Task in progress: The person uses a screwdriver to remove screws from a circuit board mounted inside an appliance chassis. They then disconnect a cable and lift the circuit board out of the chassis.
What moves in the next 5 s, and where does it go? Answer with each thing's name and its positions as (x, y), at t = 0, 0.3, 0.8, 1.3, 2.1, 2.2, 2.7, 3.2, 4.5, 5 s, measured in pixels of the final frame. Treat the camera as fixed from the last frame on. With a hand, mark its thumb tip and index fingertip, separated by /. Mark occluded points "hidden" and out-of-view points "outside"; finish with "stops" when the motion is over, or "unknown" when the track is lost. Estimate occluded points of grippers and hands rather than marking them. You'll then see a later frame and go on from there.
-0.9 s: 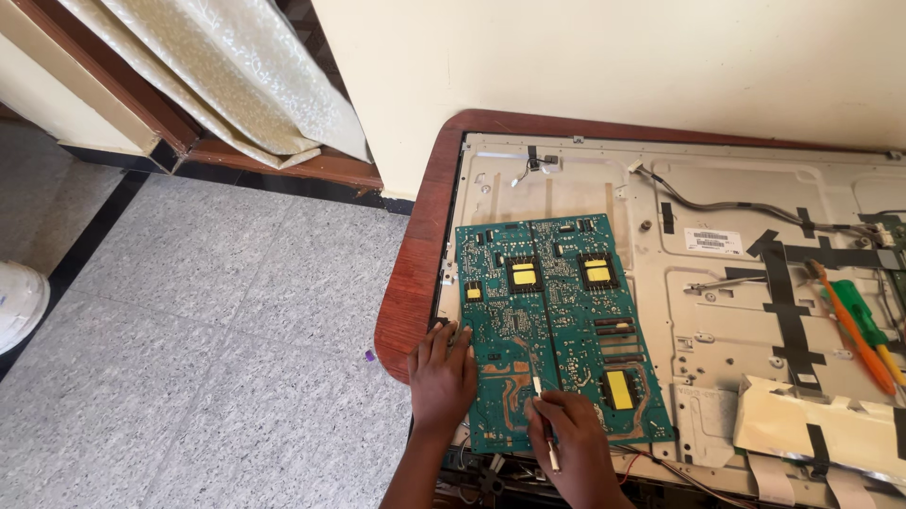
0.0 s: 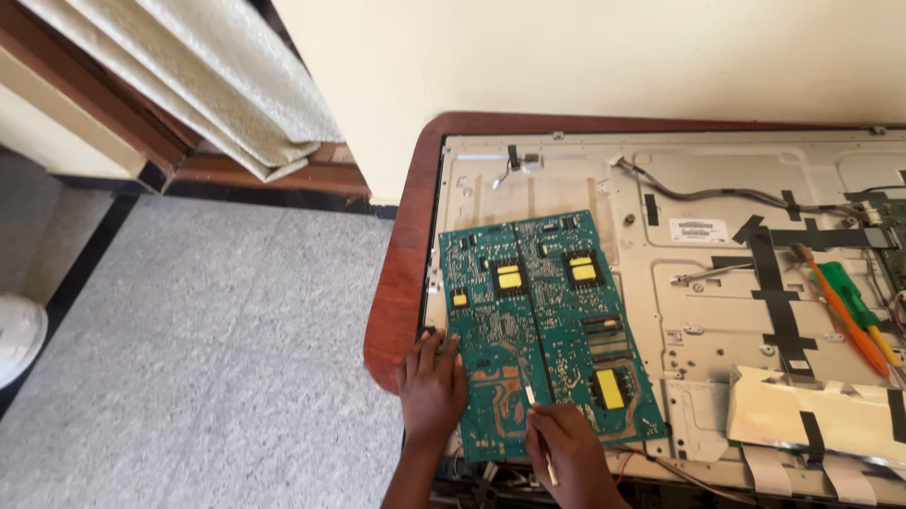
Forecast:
slim white-tipped hand tool: (542, 437) (542, 436) (544, 440) (539, 418) (535, 414) (541, 422) (539, 426) (544, 421) (526, 398) (539, 379)
right hand: (528, 427)/(527, 411) (527, 428)/(527, 411) (530, 430)/(529, 413) (529, 423)/(528, 405) (526, 416)/(526, 401) (527, 416)/(525, 399) (527, 416)/(525, 400) (530, 417)/(527, 400) (521, 400)/(518, 379) (530, 385)/(524, 367)

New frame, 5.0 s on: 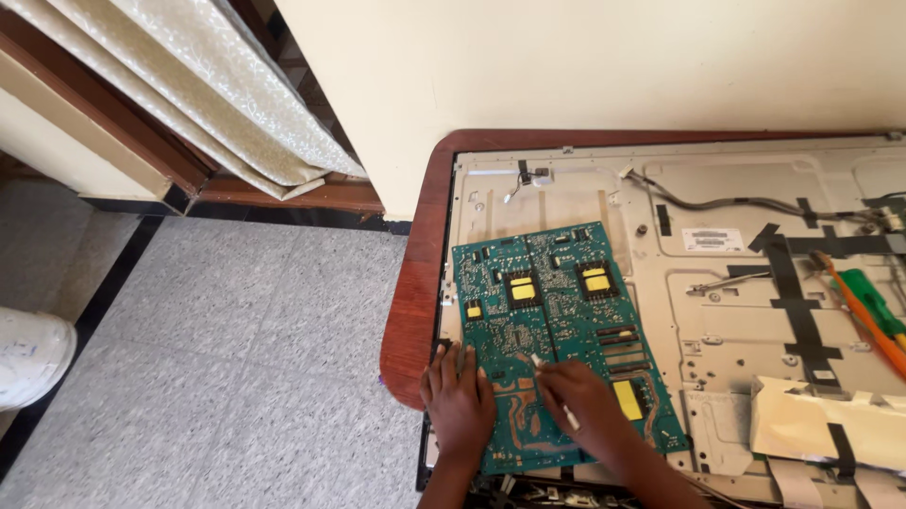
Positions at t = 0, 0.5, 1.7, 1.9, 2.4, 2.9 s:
slim white-tipped hand tool: (555, 392) (552, 388) (560, 376) (561, 375) (612, 393) (590, 415)
right hand: (545, 398)/(539, 380) (540, 388)/(539, 376) (547, 381)/(538, 369) (548, 379)/(540, 365) (595, 393)/(599, 370) (570, 415)/(569, 402)

